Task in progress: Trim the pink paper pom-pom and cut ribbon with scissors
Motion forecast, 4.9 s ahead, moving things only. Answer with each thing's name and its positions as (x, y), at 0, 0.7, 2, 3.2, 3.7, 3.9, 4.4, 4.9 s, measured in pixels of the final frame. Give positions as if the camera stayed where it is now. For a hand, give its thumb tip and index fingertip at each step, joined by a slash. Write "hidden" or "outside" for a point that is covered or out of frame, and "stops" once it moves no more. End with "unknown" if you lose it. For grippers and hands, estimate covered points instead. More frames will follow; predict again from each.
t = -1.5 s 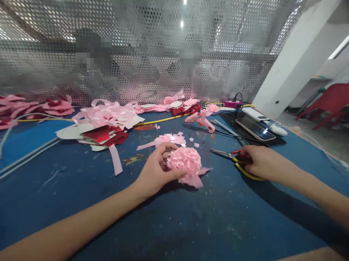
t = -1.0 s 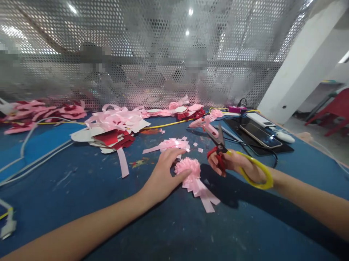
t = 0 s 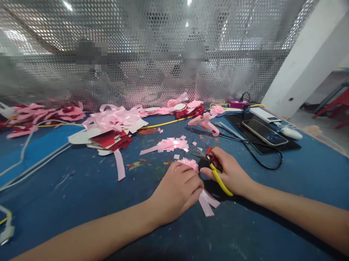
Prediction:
scissors with red and yellow handles: (210, 162) (202, 169) (197, 169) (208, 165) (215, 167) (206, 171) (202, 175) (212, 167)
pink pom-pom with ribbon tails: (190, 170) (186, 170) (188, 167) (193, 181) stops
left hand: (202, 188)/(203, 190) (187, 176)/(186, 161) (190, 182)/(180, 167) (203, 155)/(186, 169) (225, 152)/(206, 167) (211, 156)/(190, 168) (210, 174)/(188, 173) (193, 234)/(194, 182)
right hand: (203, 170)/(210, 164) (208, 175)/(206, 162) (206, 172)/(205, 161) (216, 163)/(209, 157) (220, 163)/(222, 171) (214, 164)/(216, 174) (211, 170)/(210, 177) (221, 161)/(218, 172)

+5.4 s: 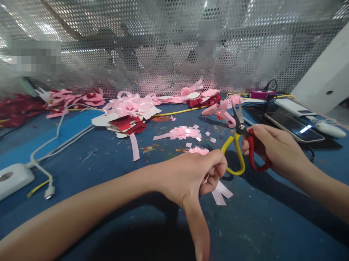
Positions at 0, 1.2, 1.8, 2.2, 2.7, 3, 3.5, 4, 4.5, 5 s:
scissors with red and yellow handles: (242, 130) (229, 151) (223, 155) (221, 156) (231, 151) (227, 149) (254, 136) (245, 130) (246, 127) (251, 128)
left hand: (208, 246)/(216, 179) (229, 146)/(227, 135) (229, 172)/(223, 164) (227, 171)/(219, 166) (234, 164)/(224, 163) (231, 163)/(221, 162) (249, 145)/(246, 142) (237, 128)/(240, 138) (237, 129)/(243, 131) (239, 130)/(245, 131)
right hand: (250, 127)/(245, 138) (236, 149)/(236, 159) (234, 151)/(237, 163) (238, 148)/(243, 163) (247, 151)/(252, 165) (242, 151)/(246, 165) (263, 135)/(264, 146) (254, 123)/(258, 138) (258, 124)/(261, 138) (263, 126)/(253, 129)

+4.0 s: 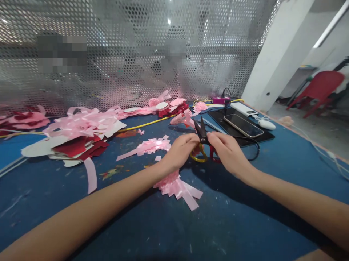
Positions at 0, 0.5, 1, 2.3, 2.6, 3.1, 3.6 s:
scissors with red and yellow handles: (203, 141) (205, 138) (209, 138) (215, 142) (220, 143) (222, 144) (224, 144)
left hand: (198, 140)/(201, 149) (198, 140)/(204, 140) (199, 141)/(206, 141) (204, 139)/(208, 145) (207, 140)/(211, 147) stops
right hand: (208, 135)/(214, 147) (213, 134)/(217, 146) (217, 135)/(211, 139) (219, 139)/(216, 140) (224, 141)/(220, 144) (226, 142)/(221, 146) (229, 143)/(225, 147)

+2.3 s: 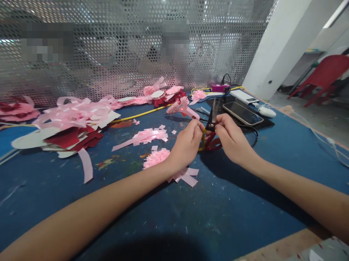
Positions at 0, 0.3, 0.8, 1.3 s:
scissors with red and yellow handles: (210, 129) (216, 130) (217, 131) (220, 131)
right hand: (215, 126)/(212, 127) (220, 129)/(216, 132) (222, 129)/(216, 133) (225, 130)/(221, 134)

